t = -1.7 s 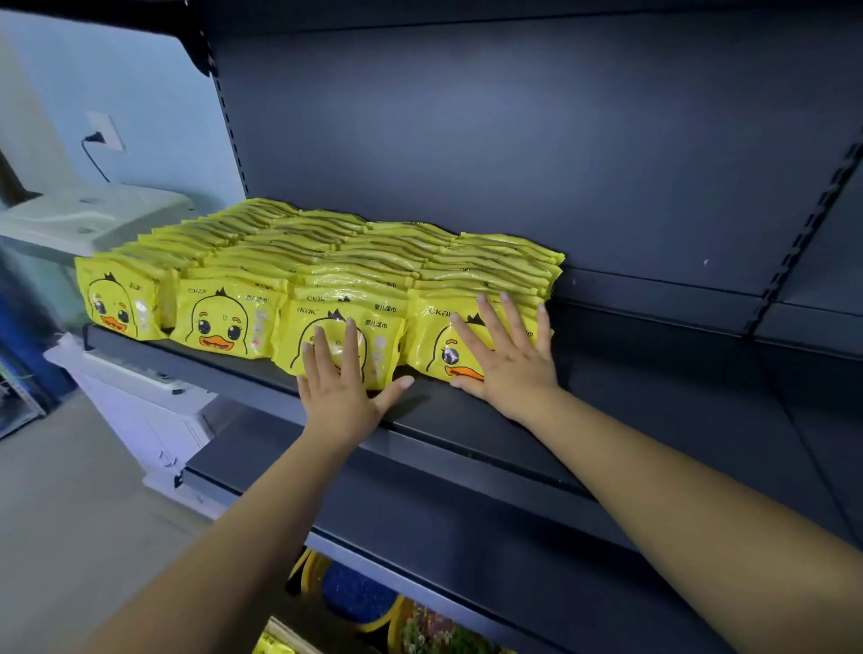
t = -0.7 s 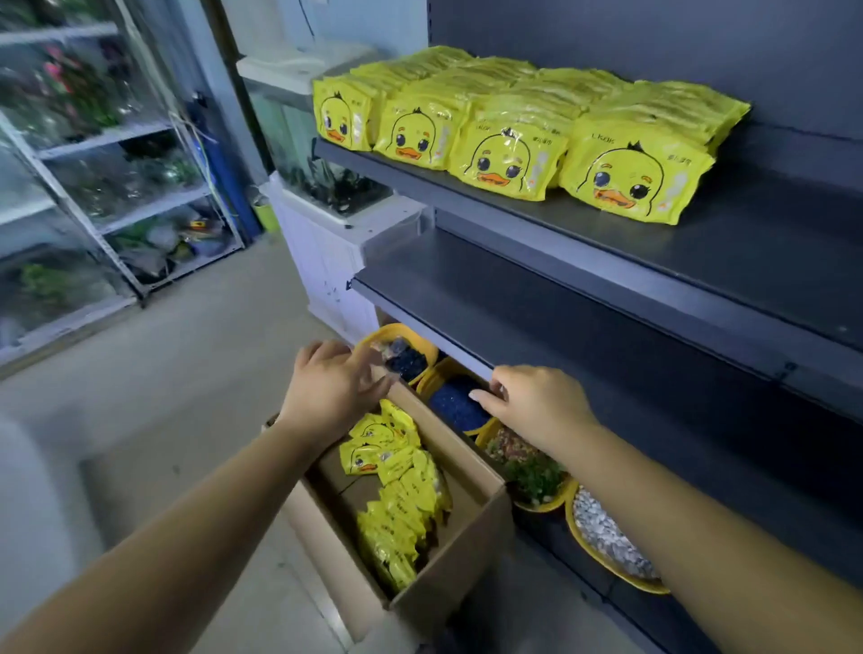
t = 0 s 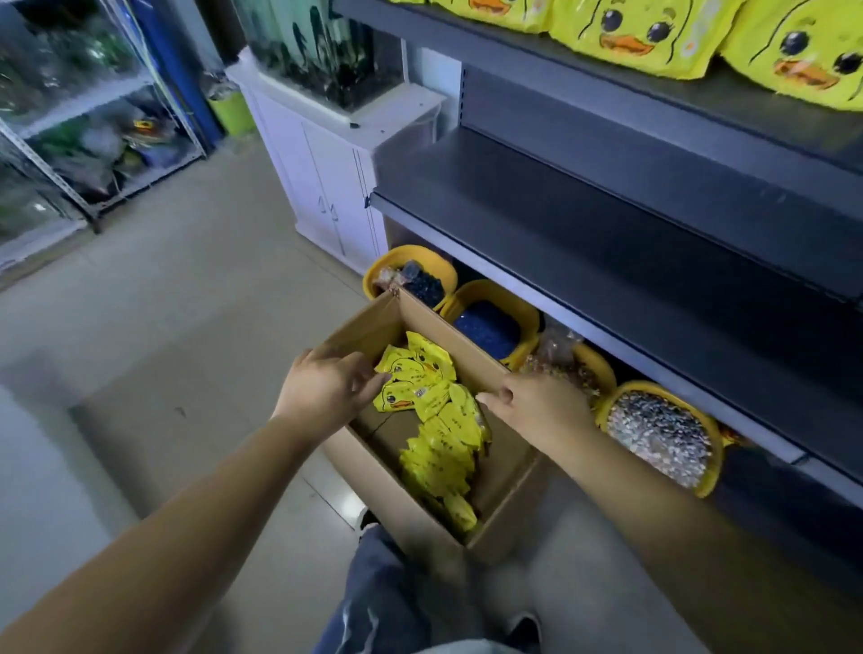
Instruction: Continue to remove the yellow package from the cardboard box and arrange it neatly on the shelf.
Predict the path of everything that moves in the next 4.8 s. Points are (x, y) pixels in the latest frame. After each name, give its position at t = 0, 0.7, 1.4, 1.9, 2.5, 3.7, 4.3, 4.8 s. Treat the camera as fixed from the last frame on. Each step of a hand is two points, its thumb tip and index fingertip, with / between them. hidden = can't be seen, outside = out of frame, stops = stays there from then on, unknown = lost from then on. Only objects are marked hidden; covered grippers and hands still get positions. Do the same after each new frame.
yellow duck wipes pack: (431, 355) (431, 355) (416, 353) (438, 389) (447, 400) (475, 375) (620, 348) outside
yellow duck wipes pack: (396, 395) (396, 395) (396, 395) (396, 392) (395, 406) (407, 333) (463, 259) outside
left hand: (388, 374)/(360, 389) (362, 380)/(349, 391) (376, 370)/(367, 375) (403, 385)/(397, 381) (399, 397)/(392, 389) (397, 327)/(411, 325) (456, 270)/(472, 255) (817, 255)/(781, 230)
right hand: (476, 387)/(507, 396) (414, 356)/(431, 354) (423, 357)/(432, 355) (444, 381)/(451, 396) (453, 392)/(458, 398) (484, 364)/(467, 353) (654, 348)/(645, 335) outside

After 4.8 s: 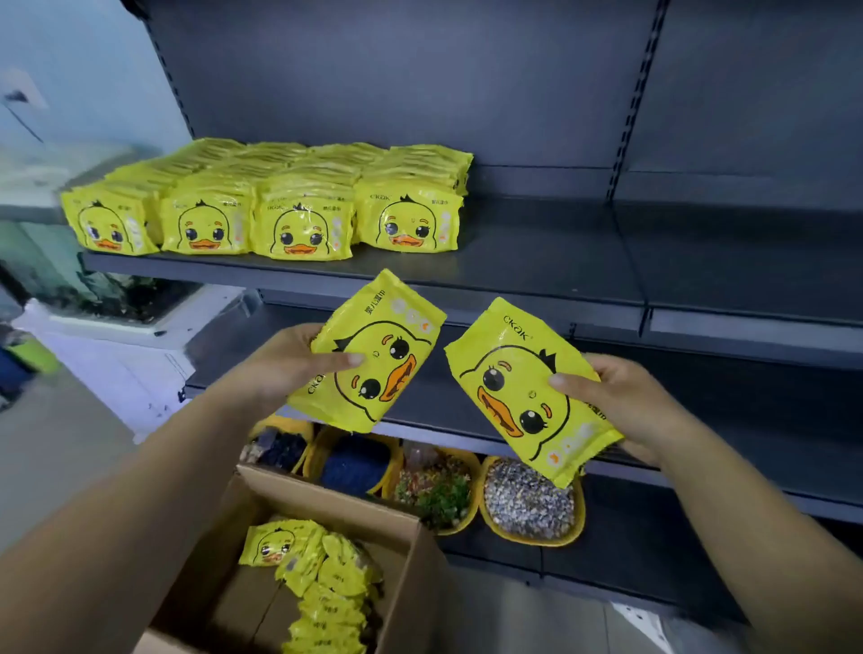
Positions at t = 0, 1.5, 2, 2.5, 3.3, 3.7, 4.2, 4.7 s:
yellow duck wipes pack: (529, 391) (469, 245) (406, 246) (394, 234) stops
yellow duck wipes pack: (369, 352) (397, 210) (391, 159) (391, 159) (391, 159) hidden hidden hidden
left hand: (373, 358)/(365, 347) (382, 216)/(386, 188) (402, 238)/(337, 192) (386, 234)/(323, 207) (376, 239)/(319, 222) (372, 282)/(341, 281) (330, 479)/(315, 478) (236, 535)/(230, 533)
right hand: (545, 378)/(541, 372) (469, 235)/(468, 229) (400, 229)/(400, 222) (396, 280)/(387, 211) (402, 268)/(409, 218) (414, 305)/(425, 294) (412, 479)/(470, 461) (326, 533)/(364, 543)

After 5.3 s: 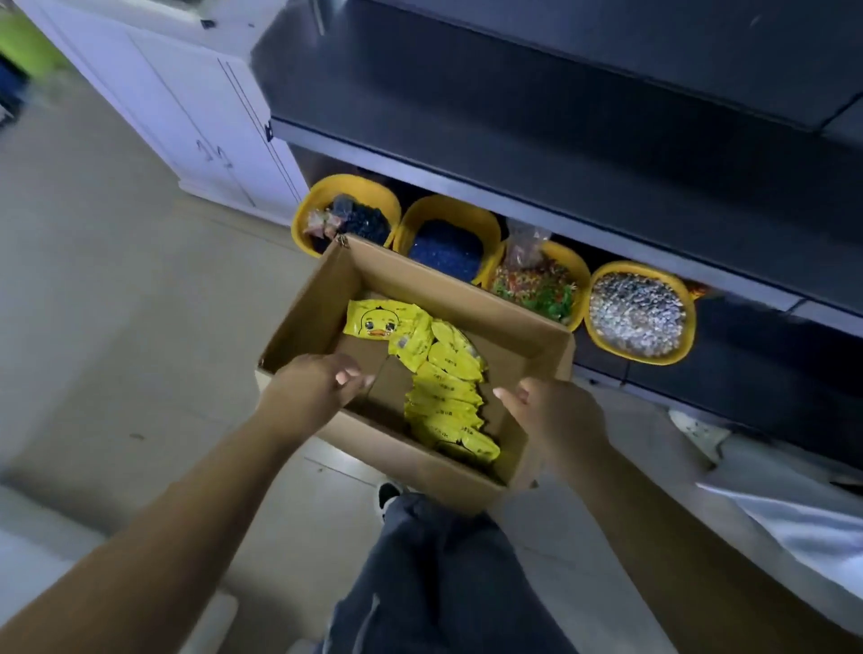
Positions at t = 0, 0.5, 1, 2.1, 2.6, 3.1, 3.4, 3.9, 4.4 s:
yellow duck wipes pack: (410, 338) (410, 338) (410, 338) (390, 362) (383, 367) (375, 372) (383, 344) (410, 412) (432, 442)
yellow duck wipes pack: (456, 344) (456, 344) (448, 335) (452, 361) (455, 359) (454, 368) (484, 343) (554, 410) (671, 519)
left hand: (369, 371)/(358, 369) (398, 372)/(390, 371) (402, 339)/(389, 349) (386, 332)/(383, 342) unknown
right hand: (498, 378)/(533, 411) (491, 374)/(510, 394) (448, 343)/(462, 335) (460, 345)/(460, 351) (457, 351)/(458, 355) (457, 359)/(454, 365) (489, 332)/(482, 341) (572, 399)/(558, 401) (694, 515)/(675, 515)

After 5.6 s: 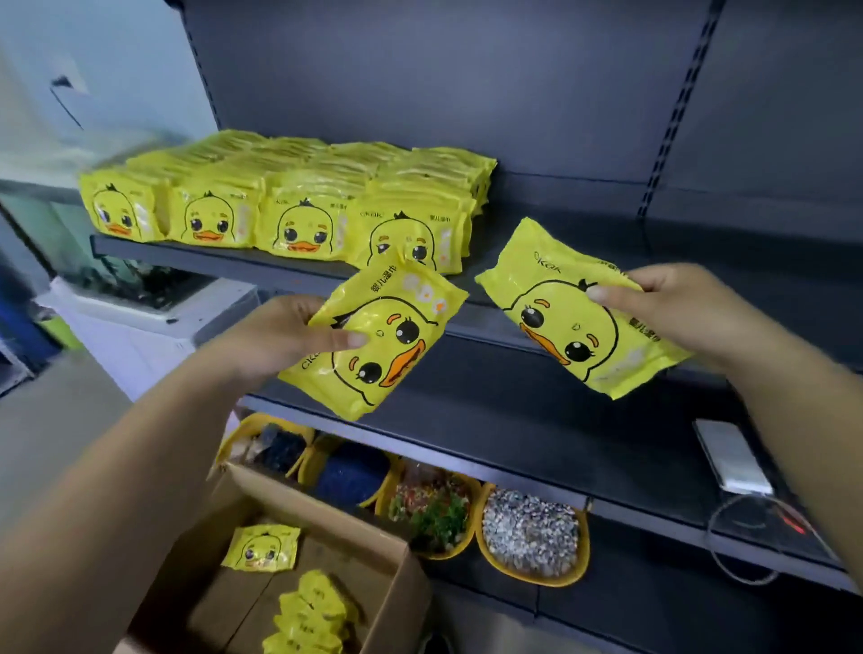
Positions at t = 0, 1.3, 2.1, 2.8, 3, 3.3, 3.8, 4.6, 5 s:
yellow duck wipes pack: (376, 333) (483, 188) (533, 193) (546, 200) (549, 186) (543, 187) (531, 192) stops
yellow duck wipes pack: (580, 309) (541, 189) (532, 147) (542, 154) (544, 156) (547, 158) (538, 162) hidden hidden
left hand: (381, 340)/(377, 341) (469, 192)/(456, 187) (531, 197)/(520, 192) (510, 201)/(511, 172) (513, 192)/(511, 164) (512, 178)/(505, 157) (507, 172)/(501, 157) (449, 181)/(438, 194) (372, 360)/(358, 361)
right hand: (581, 288)/(581, 305) (530, 175)/(553, 171) (543, 155)/(545, 159) (565, 185)/(566, 194) (572, 174)/(573, 174) (563, 179)/(583, 166) (559, 191)/(569, 186) (474, 197)/(493, 202) (419, 348)/(449, 348)

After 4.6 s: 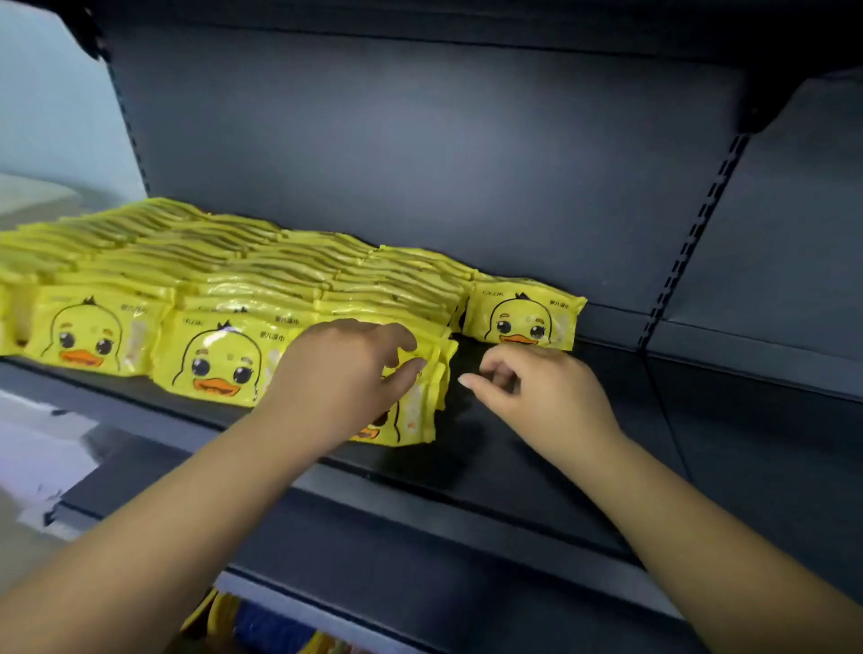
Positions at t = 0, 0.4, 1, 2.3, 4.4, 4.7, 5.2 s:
left hand: (422, 359)/(405, 360) outside outside outside outside outside outside
right hand: (457, 372)/(481, 371) outside outside outside outside outside outside

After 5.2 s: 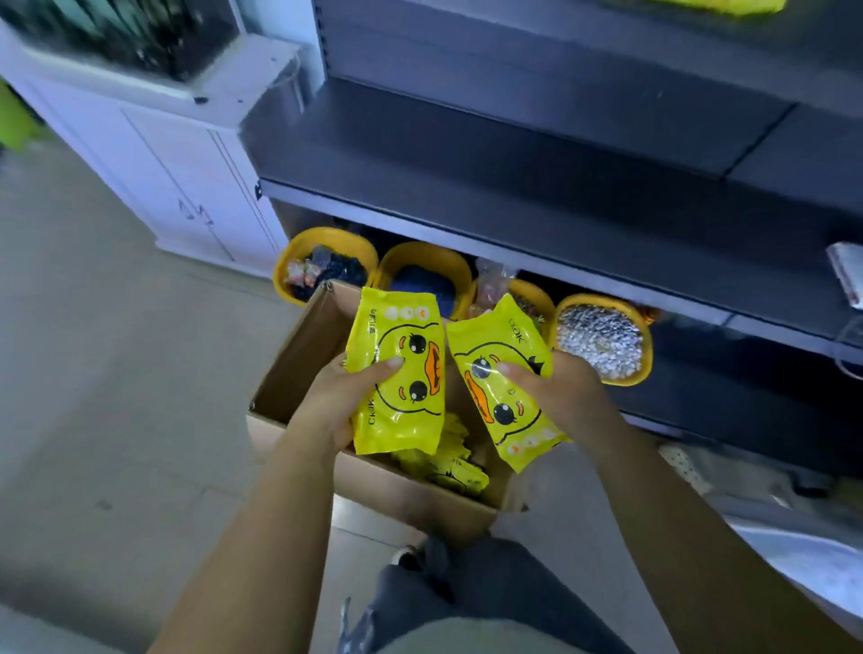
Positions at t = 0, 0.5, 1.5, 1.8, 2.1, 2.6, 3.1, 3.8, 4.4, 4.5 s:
yellow duck wipes pack: (398, 371) (422, 303) outside outside outside outside outside outside outside outside
yellow duck wipes pack: (510, 382) (608, 332) outside outside outside outside outside outside stops
left hand: (400, 362)/(396, 351) (439, 296)/(422, 275) outside outside outside outside outside outside outside outside
right hand: (496, 360)/(501, 374) (613, 302)/(630, 334) outside outside outside outside outside outside outside outside

